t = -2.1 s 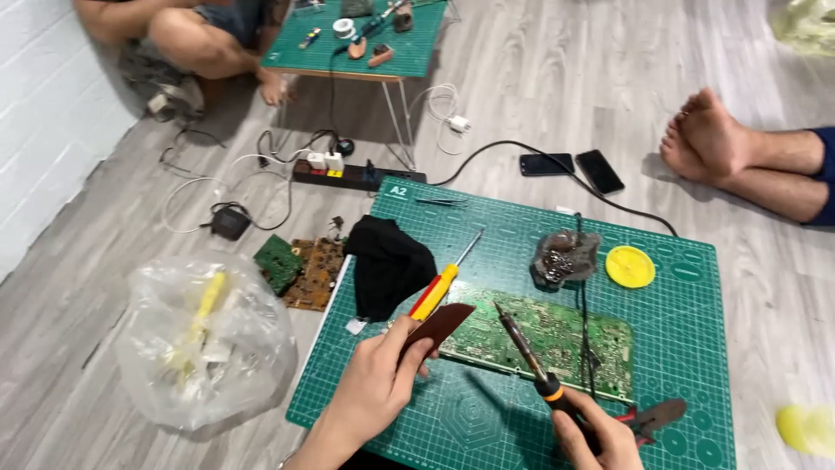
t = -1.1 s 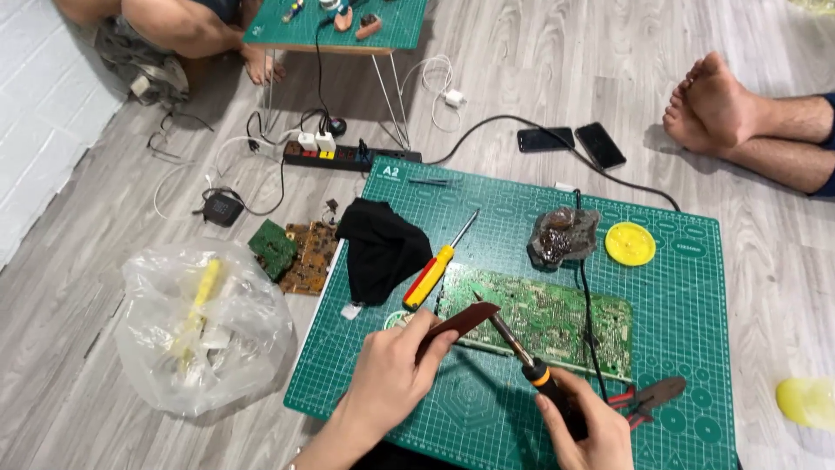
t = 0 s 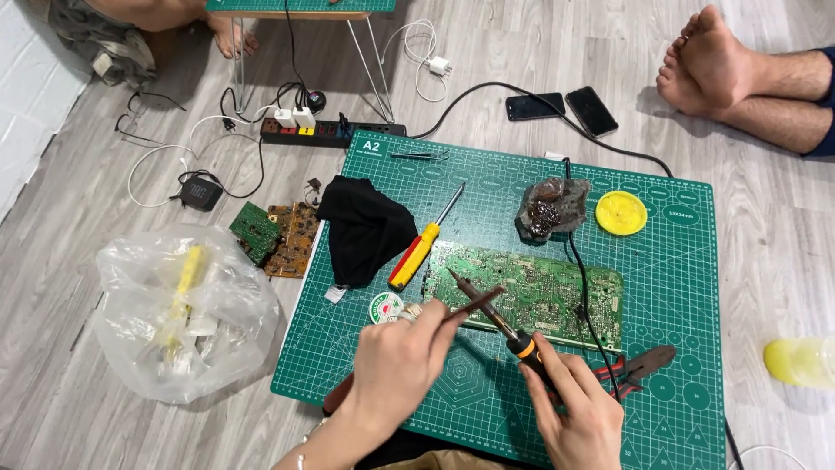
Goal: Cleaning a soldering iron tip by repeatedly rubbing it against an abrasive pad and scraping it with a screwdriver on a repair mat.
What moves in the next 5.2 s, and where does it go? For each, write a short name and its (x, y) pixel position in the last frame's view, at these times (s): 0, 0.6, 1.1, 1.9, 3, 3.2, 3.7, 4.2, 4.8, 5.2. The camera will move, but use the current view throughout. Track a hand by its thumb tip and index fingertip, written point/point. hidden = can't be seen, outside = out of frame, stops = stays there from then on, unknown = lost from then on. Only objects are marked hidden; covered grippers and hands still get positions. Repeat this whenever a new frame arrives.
reddish-brown sandpaper strip: (459, 312) (429, 295) (467, 313) (458, 305) (464, 306) (464, 305) (456, 295) (445, 283) stops
left hand: (452, 317)/(440, 319) (428, 305)/(418, 306) (458, 317)/(446, 321) (449, 311)/(438, 314) (455, 314)/(440, 321) (455, 315)/(442, 323) (448, 305)/(434, 313) (442, 299)/(422, 315) (431, 291)/(415, 305) (434, 292)/(416, 314)
right hand: (527, 375)/(539, 336) (531, 377)/(541, 339) (525, 374)/(534, 337) (528, 372)/(534, 339) (529, 367)/(527, 342) stops

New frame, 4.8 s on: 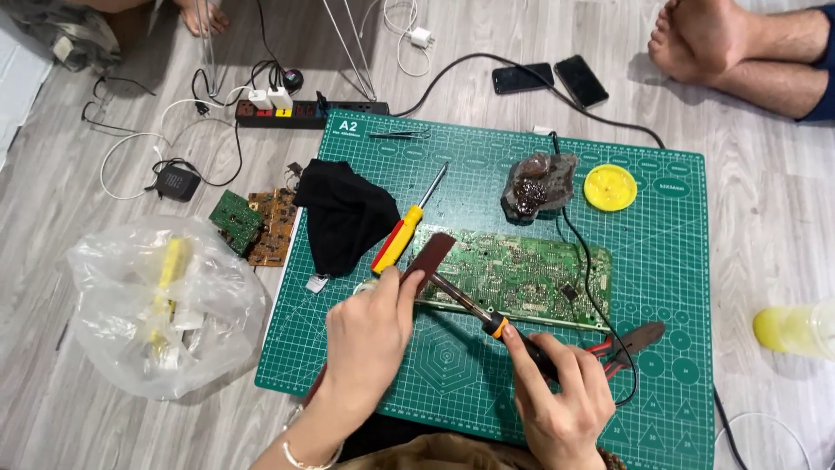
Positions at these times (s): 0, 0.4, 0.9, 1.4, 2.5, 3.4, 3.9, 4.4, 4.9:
reddish-brown sandpaper strip: (424, 264) (425, 265) (402, 275) (427, 279) (402, 270) (408, 268) (410, 252) (401, 249) (423, 268)
black and orange soldering iron: (496, 325) (494, 325) (509, 330) (504, 341) (515, 350) (510, 348) (515, 348) (519, 348) (520, 353)
left hand: (412, 275)/(396, 291) (416, 277)/(398, 300) (409, 291)/(417, 288) (427, 291)/(418, 299) (406, 284)/(401, 273) (407, 278)/(398, 282) (408, 258)/(389, 262) (399, 262)/(385, 257) (422, 279)/(410, 282)
right hand: (527, 359)/(509, 330) (523, 360)/(509, 330) (519, 361)/(529, 327) (511, 370)/(521, 330) (521, 379)/(528, 342) (518, 375)/(521, 343) unknown

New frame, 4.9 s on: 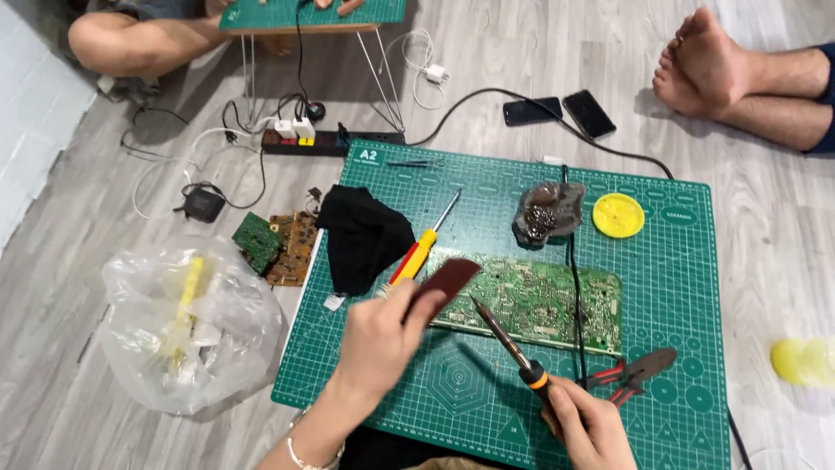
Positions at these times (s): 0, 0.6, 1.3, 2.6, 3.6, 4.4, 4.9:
reddish-brown sandpaper strip: (438, 286) (429, 268) (446, 295) (447, 297) (408, 283) (448, 290) (442, 289)
left hand: (437, 296)/(425, 299) (424, 278)/(416, 276) (443, 307)/(431, 310) (439, 305)/(426, 311) (397, 293)/(394, 301) (434, 299)/(422, 306) (429, 302)/(418, 296)
right hand: (553, 395)/(531, 384) (552, 403)/(536, 386) (541, 402)/(549, 373) (557, 396)/(563, 376) stops

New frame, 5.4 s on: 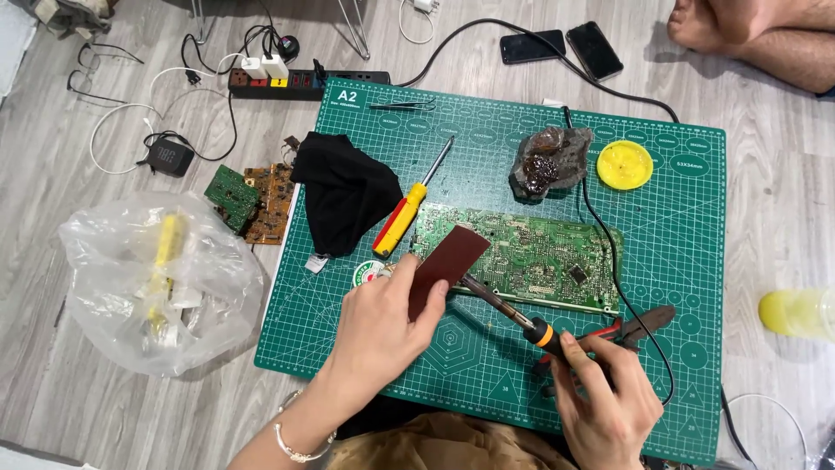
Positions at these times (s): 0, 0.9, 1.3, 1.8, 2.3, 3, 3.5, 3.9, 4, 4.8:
reddish-brown sandpaper strip: (444, 268) (435, 253) (428, 254) (442, 259) (434, 251) (446, 262) (441, 253) (443, 262) (436, 255) (434, 256)
left hand: (436, 287)/(418, 264) (426, 264)/(416, 266) (419, 272)/(410, 263) (434, 277)/(423, 264) (424, 269)/(418, 265) (437, 278)/(431, 272) (430, 267)/(425, 264) (436, 279)/(424, 271) (430, 273)/(416, 262) (429, 274)/(417, 267)
right hand: (561, 357)/(567, 340) (557, 358)/(568, 339) (553, 358)/(568, 329) (547, 359)/(562, 328) (549, 361)/(561, 330) (549, 361)/(552, 329) (547, 364)/(548, 334) stops

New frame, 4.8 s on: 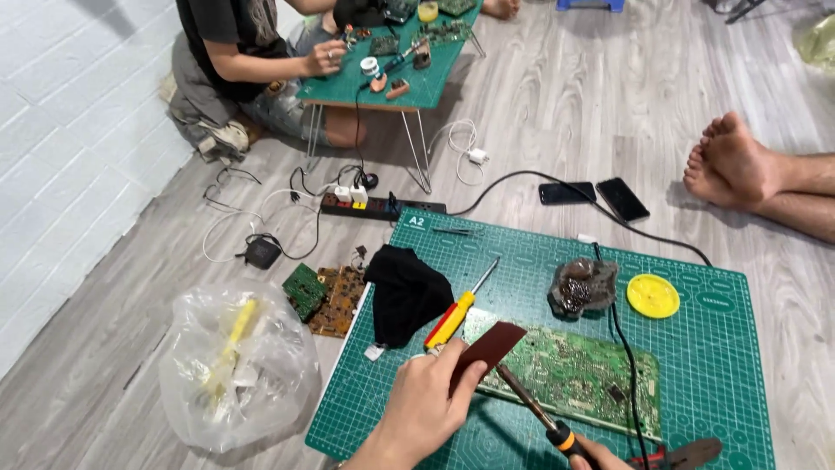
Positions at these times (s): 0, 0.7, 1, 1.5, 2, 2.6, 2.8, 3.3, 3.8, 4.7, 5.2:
reddish-brown sandpaper strip: (483, 354) (496, 363) (486, 348) (494, 360) (470, 349) (510, 388) (502, 374) (503, 366) (505, 372) (516, 385) (521, 386)
black and orange soldering iron: (570, 447) (566, 447) (566, 446) (565, 447) (569, 446) (560, 438) (560, 437) (557, 435) stops
left hand: (478, 368)/(468, 362) (486, 368)/(479, 370) (483, 365)/(479, 367) (484, 365)/(477, 364) (469, 362)/(459, 343) (497, 392)/(486, 398) (497, 391)/(486, 398) (498, 381)/(492, 390) (501, 382)/(492, 396) (509, 398)/(498, 407) (508, 397)/(505, 397)

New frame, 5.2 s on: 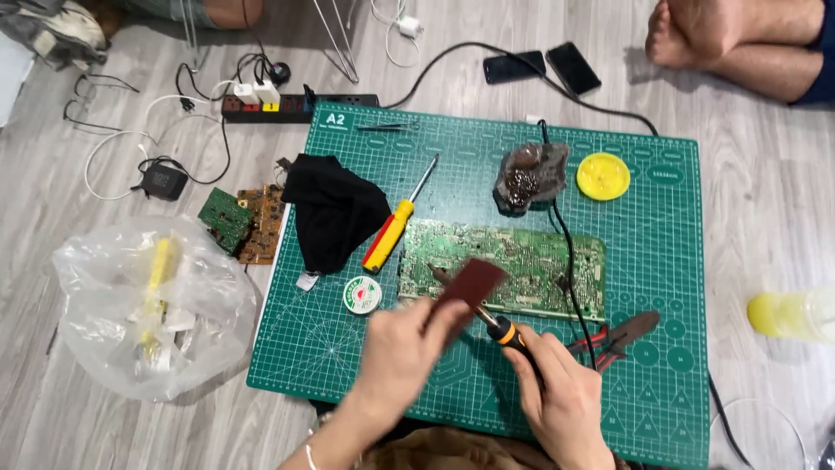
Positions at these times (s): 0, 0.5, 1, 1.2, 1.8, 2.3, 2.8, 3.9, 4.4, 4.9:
reddish-brown sandpaper strip: (463, 292) (461, 299) (434, 281) (461, 299) (450, 274) (458, 280) (472, 296) (443, 279) (410, 296) (384, 320)
left hand: (450, 306)/(446, 306) (448, 306)/(438, 316) (434, 298)/(429, 309) (449, 301)/(433, 318) (458, 298)/(438, 318) (459, 301)/(444, 313) (461, 302)/(449, 312) (448, 298)/(437, 315) (408, 297)/(411, 313) (352, 298)/(424, 277)

